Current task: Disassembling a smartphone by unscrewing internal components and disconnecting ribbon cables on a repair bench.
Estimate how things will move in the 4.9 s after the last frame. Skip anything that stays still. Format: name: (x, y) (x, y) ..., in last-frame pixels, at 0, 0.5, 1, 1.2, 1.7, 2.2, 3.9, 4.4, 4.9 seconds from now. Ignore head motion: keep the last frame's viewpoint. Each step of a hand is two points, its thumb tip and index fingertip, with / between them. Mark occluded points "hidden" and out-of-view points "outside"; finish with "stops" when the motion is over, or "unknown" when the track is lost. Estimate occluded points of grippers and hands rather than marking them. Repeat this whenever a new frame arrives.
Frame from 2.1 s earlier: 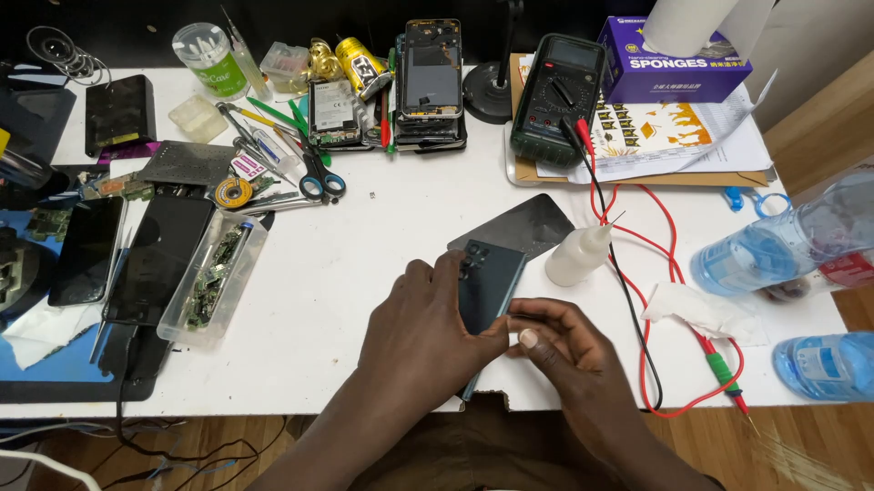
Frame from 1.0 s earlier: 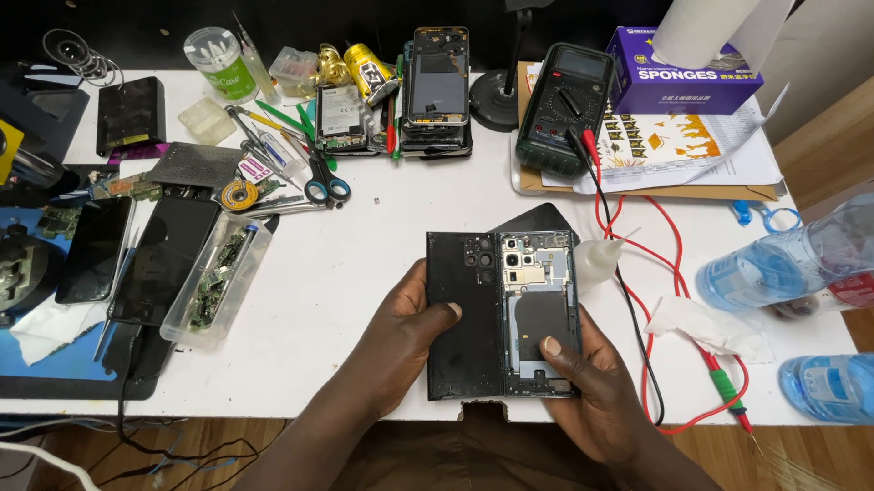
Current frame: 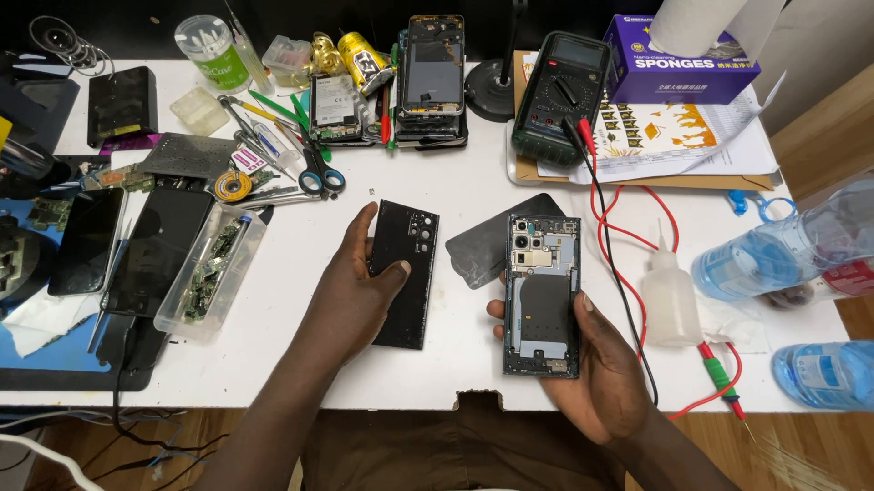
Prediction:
smartphone body: (542, 296) (544, 296) (541, 298) (545, 298) (549, 302) (544, 302) (496, 279) (466, 270) (475, 274)
dark rounded plastic sheet: (494, 241) (494, 241) (494, 241) (494, 241) (536, 213) (544, 205) (412, 193) stops
left hand: (404, 263)/(379, 204) (408, 264)/(377, 203) (409, 279)/(376, 222) (429, 283)/(413, 234) (494, 266)/(495, 241) (504, 224)/(523, 211) (509, 242)/(525, 235) (472, 204)/(478, 195) (449, 176)/(518, 228)
right hand: (582, 294)/(524, 268) (595, 294)/(524, 270) (590, 297)/(525, 272) (592, 297)/(526, 273) (604, 301)/(527, 278) (598, 297)/(523, 276) (530, 286)/(525, 258) unknown

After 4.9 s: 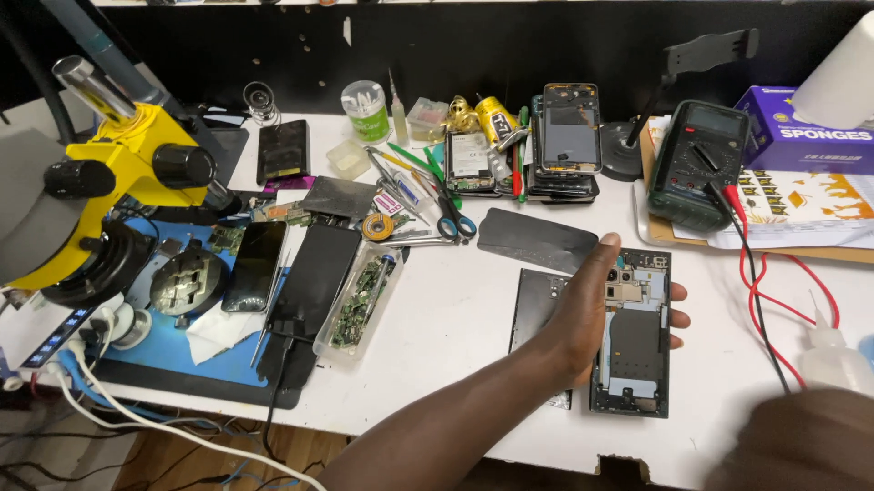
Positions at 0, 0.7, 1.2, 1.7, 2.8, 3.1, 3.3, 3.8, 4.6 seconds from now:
smartphone body: (632, 331) (651, 327) (652, 355) (666, 352) (679, 379) (677, 380) (675, 377) (685, 382) (690, 383)
clear plastic tray of circuit parts: (359, 303) (359, 303) (359, 303) (359, 303) (406, 336) (443, 360) (479, 326) stops
left hand: (612, 236)/(678, 289) (627, 251)/(691, 300) (643, 261)/(689, 294) (627, 252)/(689, 272) (410, 385)/(401, 364) (446, 396)/(408, 381) (430, 329)/(416, 316) (448, 306)/(421, 311) (434, 315)/(405, 304)
right hand: (725, 462)/(749, 439) (603, 399)/(609, 387) outside (708, 384)/(660, 352) (711, 388)/(657, 359) (707, 391)/(654, 358) (704, 388)/(649, 361) (717, 390)/(662, 369) (721, 391)/(666, 370)

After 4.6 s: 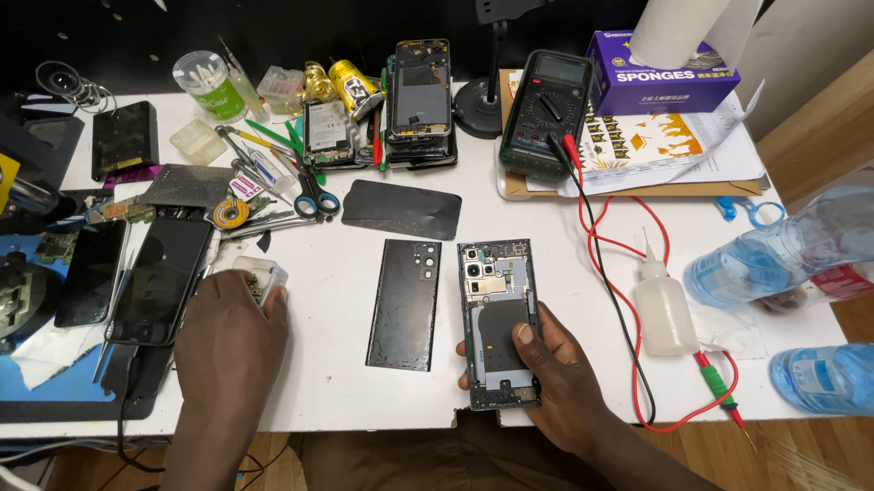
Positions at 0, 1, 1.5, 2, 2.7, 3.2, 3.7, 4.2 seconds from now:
smartphone body: (500, 325) (499, 323) (512, 323) (570, 278) (485, 220) (470, 218) (485, 225) (484, 245)
blue-capped precision screwdriver: hidden (256, 288) (345, 254) (518, 265) (668, 260) (640, 252) (608, 243) (572, 233)
left hand: (278, 293)/(243, 286) (266, 294)/(249, 284) (367, 263)/(381, 226) (527, 246)/(543, 282) (485, 214)/(502, 193) (441, 187)/(505, 200) (448, 181)/(524, 205) (443, 191)/(531, 216)
right hand: (518, 329)/(487, 315) (519, 327)/(489, 314) (535, 328)/(499, 305) (578, 289)/(551, 257) (676, 279)/(706, 230) unknown

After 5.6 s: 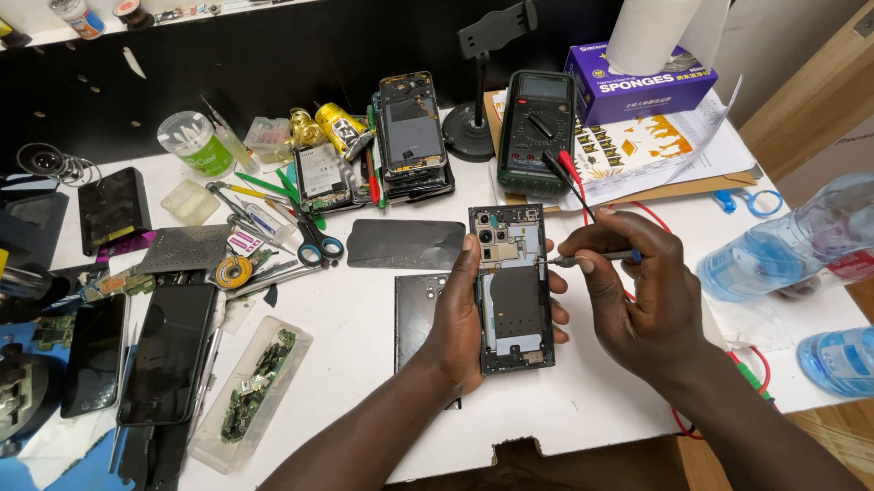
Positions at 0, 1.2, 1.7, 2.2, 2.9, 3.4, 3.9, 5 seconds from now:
smartphone body: (512, 288) (511, 294) (506, 290) (500, 295) (498, 287) (481, 276) (372, 227) (513, 301)
blue-capped precision screwdriver: (597, 258) (590, 262) (586, 262) (570, 262) (577, 255) (584, 248) (466, 329) (589, 265)
left hand: (469, 237)/(554, 246) (535, 277)/(549, 260) (529, 272)/(542, 253) (525, 274)/(537, 252) (516, 282)/(533, 252) (490, 237)/(513, 242) (359, 193)/(385, 180) (473, 232)/(560, 260)
right hand: (589, 260)/(609, 218) (558, 269)/(597, 256) (556, 272)/(591, 257) (553, 276)/(576, 249) (553, 265)/(567, 226) (550, 264)/(592, 200) (451, 349)/(454, 332) (549, 283)/(605, 228)

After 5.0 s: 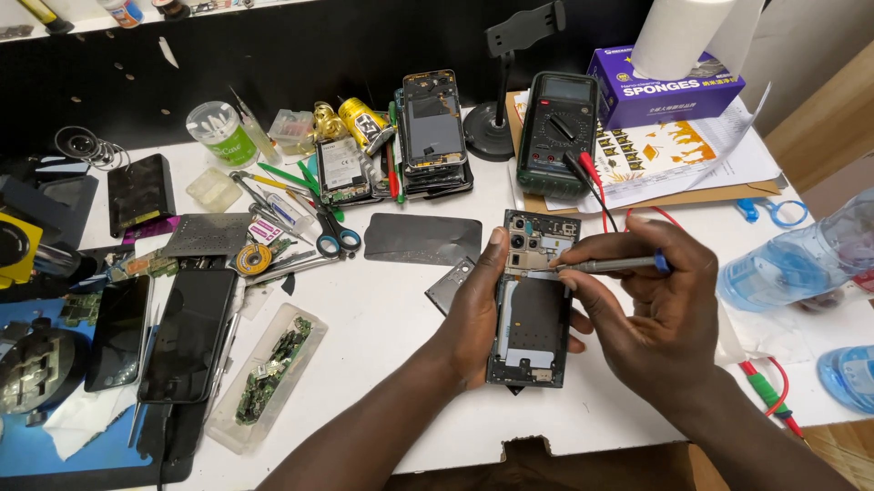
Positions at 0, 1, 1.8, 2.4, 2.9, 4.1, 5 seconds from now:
smartphone body: (533, 299) (530, 297) (536, 296) (530, 298) (530, 298) (455, 244) (537, 304)
blue-capped precision screwdriver: (615, 265) (576, 270) (582, 266) (571, 271) (583, 264) (549, 288) (593, 260)
left hand: (497, 229)/(582, 260) (501, 236)/(582, 280) (540, 276)/(572, 283) (557, 282)/(562, 273) (555, 277)/(561, 266) (432, 199)/(473, 203) (500, 242)/(573, 261)
right hand: (572, 281)/(634, 228) (548, 278)/(602, 252) (575, 276)/(596, 257) (557, 284)/(581, 266) (556, 284)/(594, 234) (529, 310)/(535, 300) (558, 281)/(619, 210)

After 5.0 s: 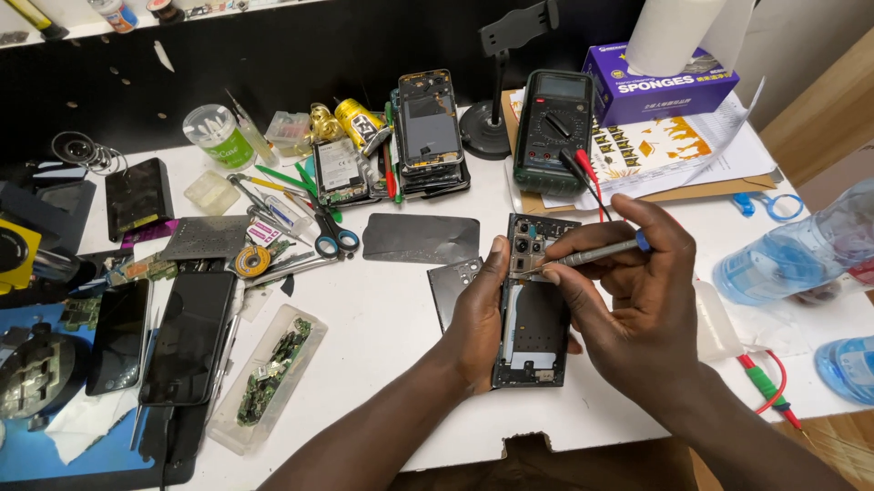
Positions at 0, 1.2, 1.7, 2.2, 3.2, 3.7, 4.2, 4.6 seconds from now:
smartphone body: (535, 300) (536, 300) (535, 304) (526, 294) (531, 299) (442, 240) (466, 248) (531, 303)
blue-capped precision screwdriver: (590, 255) (583, 257) (573, 278) (565, 270) (587, 256) (538, 294) (524, 327) (633, 221)
left hand: (497, 238)/(570, 257) (496, 242)/(573, 261) (499, 241)/(585, 291) (485, 230)/(572, 274) (488, 233)/(578, 262) (389, 195)/(468, 197) (414, 195)/(502, 207) (499, 232)/(582, 258)
right hand: (556, 276)/(615, 204) (544, 278)/(598, 218) (550, 283)/(585, 283) (549, 282)/(571, 259) (545, 276)/(607, 204) (510, 325)/(514, 309) (502, 340)/(501, 333) (588, 245)/(689, 163)

